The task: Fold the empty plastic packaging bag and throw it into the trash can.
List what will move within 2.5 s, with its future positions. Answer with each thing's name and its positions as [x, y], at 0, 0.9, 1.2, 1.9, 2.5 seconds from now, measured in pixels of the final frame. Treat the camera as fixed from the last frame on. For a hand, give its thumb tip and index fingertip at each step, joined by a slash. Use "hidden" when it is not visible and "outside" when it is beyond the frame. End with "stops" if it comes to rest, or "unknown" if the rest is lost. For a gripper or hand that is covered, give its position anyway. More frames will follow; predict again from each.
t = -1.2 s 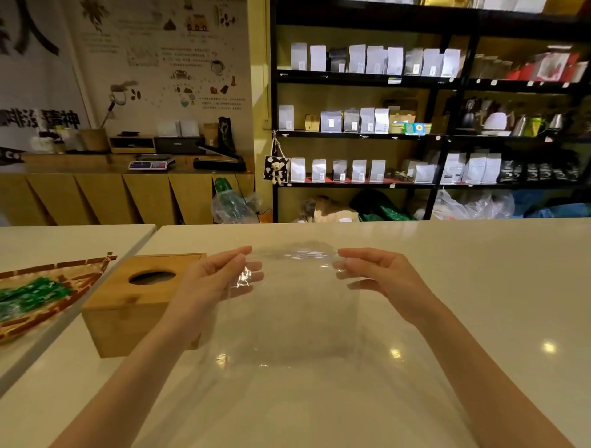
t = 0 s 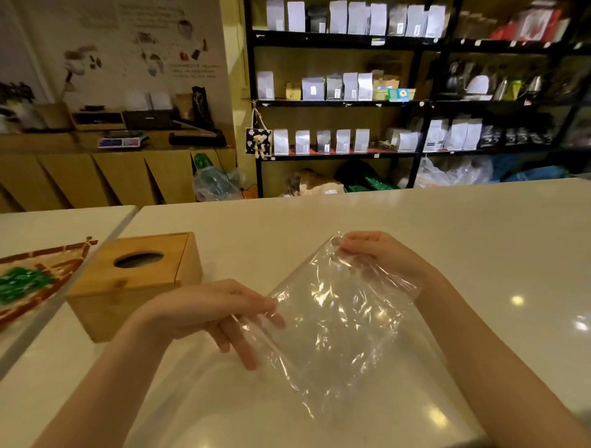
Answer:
clear plastic packaging bag: [328, 323] outside outside outside outside
left hand: [282, 307]/[289, 328] outside outside outside outside
right hand: [339, 245]/[332, 248] outside outside outside outside

